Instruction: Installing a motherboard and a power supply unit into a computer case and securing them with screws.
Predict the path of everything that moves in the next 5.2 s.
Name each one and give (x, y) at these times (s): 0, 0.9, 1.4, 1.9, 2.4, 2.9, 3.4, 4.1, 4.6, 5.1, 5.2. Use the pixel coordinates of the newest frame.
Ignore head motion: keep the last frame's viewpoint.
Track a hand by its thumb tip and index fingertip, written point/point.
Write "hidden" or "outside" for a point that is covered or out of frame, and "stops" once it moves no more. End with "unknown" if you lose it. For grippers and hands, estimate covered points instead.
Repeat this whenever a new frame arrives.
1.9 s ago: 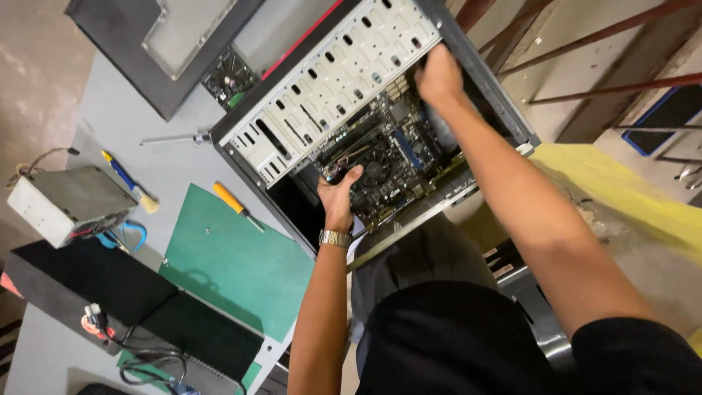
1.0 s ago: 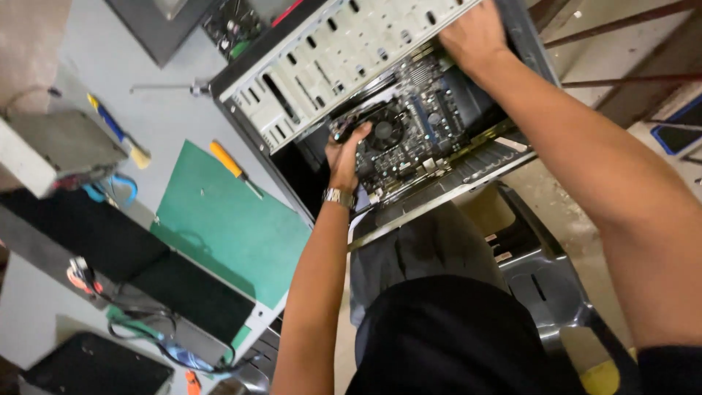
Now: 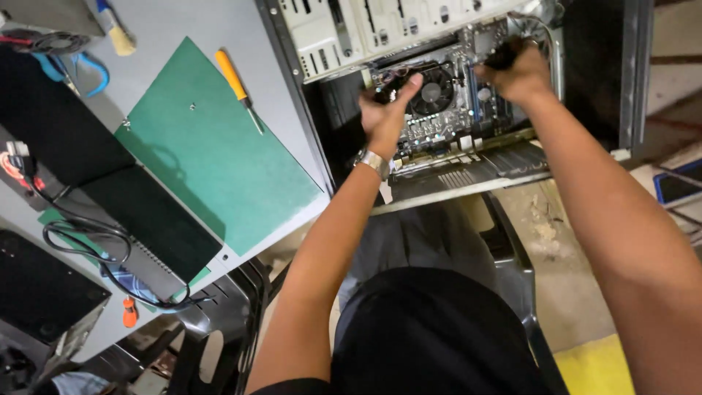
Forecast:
open computer case: (455, 66) (455, 66) (455, 66) (455, 66) (455, 66) (455, 66) (419, 122) (445, 139) (386, 114) (402, 93) (402, 95)
motherboard with CPU fan: (444, 99) (441, 100) (436, 116) (415, 148) (413, 149) (413, 148) (413, 162) (413, 162) (413, 162) (353, 107) (354, 112)
left hand: (414, 78)/(375, 87) (412, 92)/(383, 121) (404, 109)/(369, 120) (389, 146)/(356, 146) (384, 142)/(353, 145) (376, 142)/(337, 141) (324, 243)/(338, 250) (300, 178)/(307, 200) (280, 162)/(266, 142) (244, 148)/(264, 136) (254, 135)/(276, 126)
right hand: (469, 71)/(504, 49) (474, 81)/(503, 62) (458, 98)/(490, 91) (454, 122)/(475, 111) (456, 126)/(480, 111) (455, 133)/(481, 126) (425, 53)/outside (545, 87)/(578, 59) (485, 137)/(532, 135) (348, 123)/(389, 97) (347, 124)/(390, 102)

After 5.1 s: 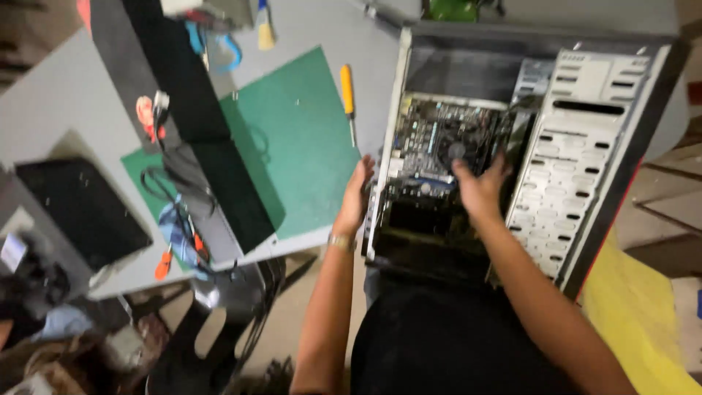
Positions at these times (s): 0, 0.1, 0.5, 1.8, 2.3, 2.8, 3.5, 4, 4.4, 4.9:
open computer case: (516, 159) (509, 160) (497, 158) (482, 163) stops
motherboard with CPU fan: (450, 154) (447, 158) (448, 155) (426, 169) (426, 169) (426, 169) (426, 169) (426, 169) (437, 150) (443, 149)
long screwdriver with dark translucent handle: (375, 13) (375, 13) hidden (335, 9) (325, 203) (342, 220) (353, 237) (419, 275) (483, 275) (486, 268)
small screw: hidden hidden hidden hidden (269, 135) (283, 153) (291, 157) (394, 190) (469, 208) hidden
left hand: (360, 165)/(368, 157) (367, 155)/(378, 151) (378, 148)/(388, 146) (231, 109)/(233, 110) (271, 139)/(274, 134) (283, 157)/(288, 153) (288, 160)/(302, 158) (381, 182)/(399, 184) (440, 201)/(463, 165) (445, 156)/(479, 138)
right hand: (448, 168)/(487, 155) (443, 167)/(484, 159) (443, 161)/(477, 147) (361, 33)/(379, 25) (358, 235)/(366, 218) (376, 258)/(390, 236) (383, 269)/(399, 248) (431, 308)/(441, 296) (479, 315)/(503, 294) (484, 286)/(502, 279)

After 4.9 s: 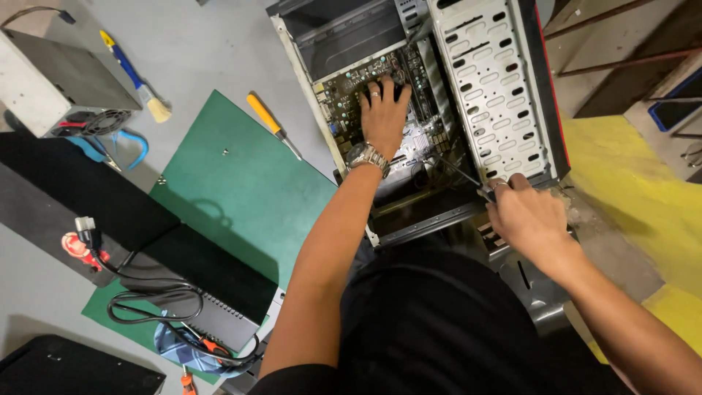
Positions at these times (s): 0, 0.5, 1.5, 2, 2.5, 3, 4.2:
long screwdriver with dark translucent handle: (480, 189) (474, 182) (465, 180) (445, 162) (445, 169) (452, 164) (454, 183)
left hand: (385, 121)/(404, 87) (389, 125)/(404, 87) (395, 130)/(400, 90) (450, 172)/(445, 159) (453, 173)/(457, 148) (453, 177)/(462, 143) (174, 184)/(174, 183)
right hand: (489, 206)/(499, 192) (484, 198)/(490, 189) (484, 190)/(468, 179) (459, 161)/(461, 160) (438, 179)/(472, 160) (436, 181)/(479, 164) (462, 208)/(464, 173)

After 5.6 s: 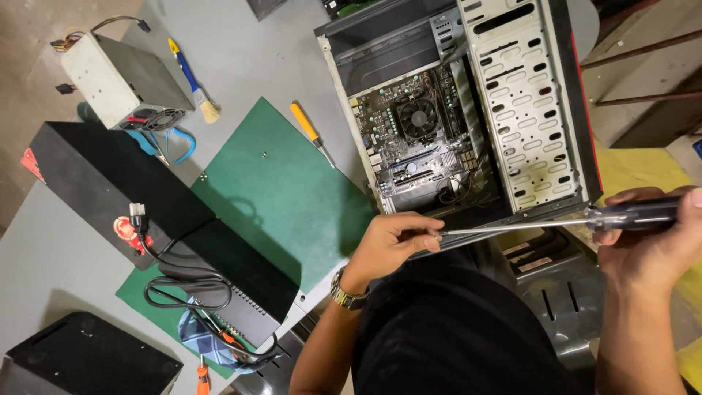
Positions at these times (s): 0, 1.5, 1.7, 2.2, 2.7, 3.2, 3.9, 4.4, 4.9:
long screwdriver with dark translucent handle: (576, 222) (507, 163) (506, 157) (503, 158) (504, 156) (504, 157) (498, 155) (499, 146) (487, 145)
left hand: (438, 241)/(443, 225) (485, 176)/(474, 139) (444, 143)/(442, 115) (422, 143)/(436, 99) (421, 135)/(437, 99) (419, 137)/(435, 99) (422, 141)/(436, 98) (450, 142)/(453, 119) (474, 154)/(476, 152)
right hand: (691, 193)/(637, 210) (510, 163)/(550, 156) (505, 156)/(543, 151) (508, 158)/(540, 155) (516, 156)/(546, 153) (517, 156)/(548, 152) (501, 157)/(534, 150) (487, 143)/(527, 134) (490, 151)/(496, 125)

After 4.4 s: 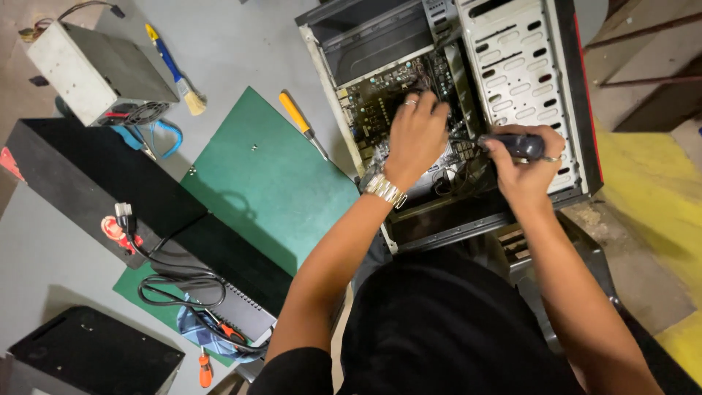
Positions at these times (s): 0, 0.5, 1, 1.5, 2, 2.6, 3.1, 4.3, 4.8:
long screwdriver with dark translucent handle: (491, 143) (480, 141) (476, 146) (496, 155) (493, 153) (486, 161) (501, 157) (588, 100) (593, 86)
small screw: hidden hidden hidden hidden hidden hidden hidden (434, 137) (448, 126)
left hand: (443, 135)/(446, 111) (466, 148)/(469, 147) (467, 154)/(490, 141) (495, 167)/(517, 124) (497, 181)/(495, 126) (348, 175)/(341, 152) (220, 179)/(208, 174) (427, 142)/(430, 133) (444, 131)/(446, 123)
right hand: (479, 140)/(520, 130) (482, 149)/(488, 122) (482, 164)/(493, 120) (488, 161)/(499, 120) (488, 150)/(539, 164) (505, 152)/(537, 166) (508, 178)/(514, 144) (676, 60)/(636, 65) (684, 40)/(644, 47)

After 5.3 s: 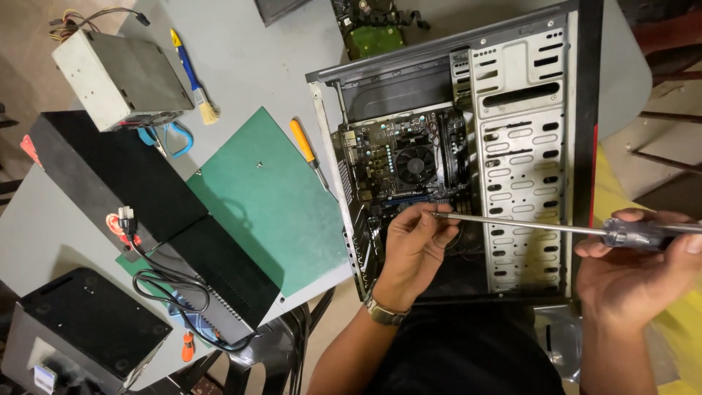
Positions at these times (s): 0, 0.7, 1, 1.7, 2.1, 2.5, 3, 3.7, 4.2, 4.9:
long screwdriver with dark translucent handle: (587, 230) (576, 169) (478, 96) (457, 87) (457, 85) (460, 87) (468, 103) (446, 109) (467, 113) (400, 110)
left hand: (432, 217)/(438, 210) (416, 146)/(397, 123) (415, 131)/(410, 115) (420, 133)/(409, 112) (420, 132)/(409, 112) (417, 121)/(416, 88) (464, 124)/(467, 91) (467, 126)/(433, 99) (449, 138)/(446, 130) (418, 138)/(413, 88)
right hand: (689, 238)/(659, 217) (624, 193)/(660, 171) (470, 100)/(476, 86) (445, 91)/(454, 79) (444, 89)/(453, 79) (435, 93)/(470, 61) (455, 118)/(463, 68) (450, 114)/(452, 112) (456, 110)/(467, 109) (424, 132)/(421, 94)

